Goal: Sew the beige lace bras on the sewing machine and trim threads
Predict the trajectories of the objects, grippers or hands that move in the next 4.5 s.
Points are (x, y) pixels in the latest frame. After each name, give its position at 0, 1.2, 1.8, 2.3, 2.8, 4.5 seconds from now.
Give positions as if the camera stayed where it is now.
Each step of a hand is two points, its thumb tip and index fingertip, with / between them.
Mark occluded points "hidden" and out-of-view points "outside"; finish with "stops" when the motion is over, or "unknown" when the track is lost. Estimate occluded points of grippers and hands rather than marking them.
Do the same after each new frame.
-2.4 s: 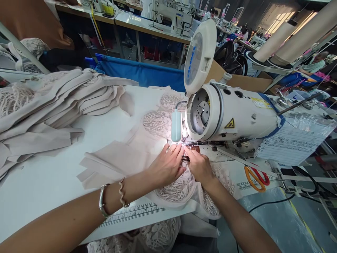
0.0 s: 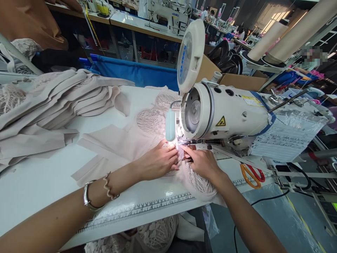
black thread snips: (188, 160) (197, 165) (194, 160) (193, 154) (182, 186) (173, 212)
beige lace bra: (176, 163) (179, 162) (177, 158) (177, 154) (180, 154) (180, 154)
beige lace bra: (155, 117) (155, 117) (155, 117) (155, 117) hidden (142, 247)
left hand: (180, 165)/(174, 162) (182, 167)/(178, 154) (181, 164)/(179, 152) (176, 152)/(175, 150) unknown
right hand: (194, 159)/(181, 146) (198, 159)/(189, 155) (199, 156)/(183, 151) (193, 151)/(183, 147) (179, 179)/(170, 178) (173, 219)/(165, 219)

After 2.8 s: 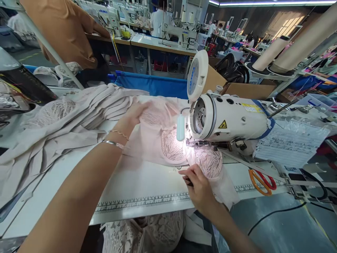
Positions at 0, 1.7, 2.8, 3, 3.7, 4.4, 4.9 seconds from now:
black thread snips: (190, 183) (182, 206) (219, 213) (218, 213) outside (238, 245) (227, 225)
beige lace bra: hidden (159, 217) hidden hidden outside outside outside
right hand: (187, 176)/(179, 175) (181, 212)/(174, 211) (211, 222)/(216, 227) (215, 224)/(217, 226) outside (218, 244)/(221, 250) (214, 216)/(216, 218)

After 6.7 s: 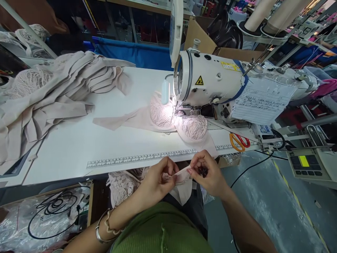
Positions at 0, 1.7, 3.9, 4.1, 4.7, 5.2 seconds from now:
black thread snips: (202, 171) (192, 184) (195, 120) (195, 121) (187, 126) (186, 125)
beige lace bra: (180, 183) (176, 180) (153, 172) stops
left hand: (180, 176)/(173, 176) (184, 163)/(183, 170) (169, 127)/(171, 131) (167, 126)/(171, 130) (162, 120)/(171, 121) (166, 116)/(170, 121)
right hand: (188, 168)/(193, 166) (184, 183)/(184, 181) (193, 118)/(192, 117) (196, 120)/(193, 118) (190, 124)/(177, 119) (187, 125)/(184, 125)

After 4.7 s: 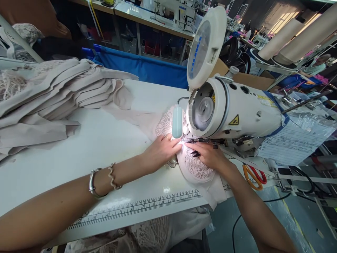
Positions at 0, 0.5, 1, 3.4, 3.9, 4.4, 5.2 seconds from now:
black thread snips: (195, 154) (193, 152) (194, 156) (195, 162) (193, 160) (193, 162) (195, 163)
beige lace bra: (183, 149) (183, 149) (181, 150) (171, 142) (172, 140) (170, 138) (167, 135)
left hand: (167, 147)/(177, 148) (172, 143)/(176, 148) (175, 160)/(183, 149) (182, 157)/(183, 155) (176, 148)/(178, 151) (176, 149)/(178, 150) (178, 152)/(181, 154)
right hand: (199, 152)/(183, 145) (195, 153)/(191, 152) (201, 153)/(184, 147) (195, 151)/(184, 151) (196, 150)/(183, 149) (194, 151)/(182, 150) (195, 151)/(183, 151)

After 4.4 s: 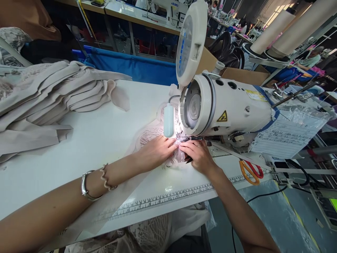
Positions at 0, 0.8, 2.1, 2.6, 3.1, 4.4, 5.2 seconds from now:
black thread snips: (189, 160) (190, 161) (191, 159) (190, 177) hidden (170, 197) (152, 210)
beige lace bra: (162, 138) (158, 134) (144, 121) (157, 120) stops
beige lace bra: hidden hidden outside hidden hidden (163, 205) (153, 206)
left hand: (172, 148)/(174, 149) (173, 151)/(177, 153) (160, 131)/(159, 123) unknown
right hand: (190, 149)/(178, 149) (190, 149)/(179, 150) (195, 150)/(183, 153) (196, 169)/(182, 171) (172, 208)/(165, 244) (153, 211)/(171, 206) (146, 214)/(161, 219)

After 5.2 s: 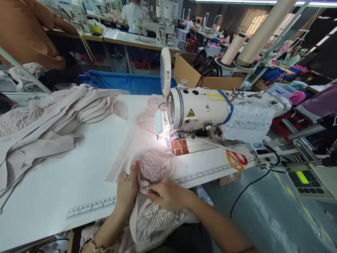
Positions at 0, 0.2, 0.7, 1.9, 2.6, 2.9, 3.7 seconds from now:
black thread snips: (151, 192) (138, 202) (141, 195) (187, 149) (178, 149) (174, 149) (175, 151)
beige lace bra: (152, 190) (142, 191) (143, 187) (179, 166) (174, 172) stops
left hand: (139, 158)/(134, 177) (131, 158)/(124, 182) (126, 161)/(128, 182) (176, 169)/(181, 157) (176, 159)/(172, 146) (175, 158)/(172, 149) (174, 157)/(172, 143)
right hand: (146, 195)/(158, 198) (135, 207)/(136, 208) (139, 200)/(136, 200) (189, 149)/(187, 153) (177, 146)/(176, 147) (174, 145)/(172, 146) (177, 147)/(172, 142)

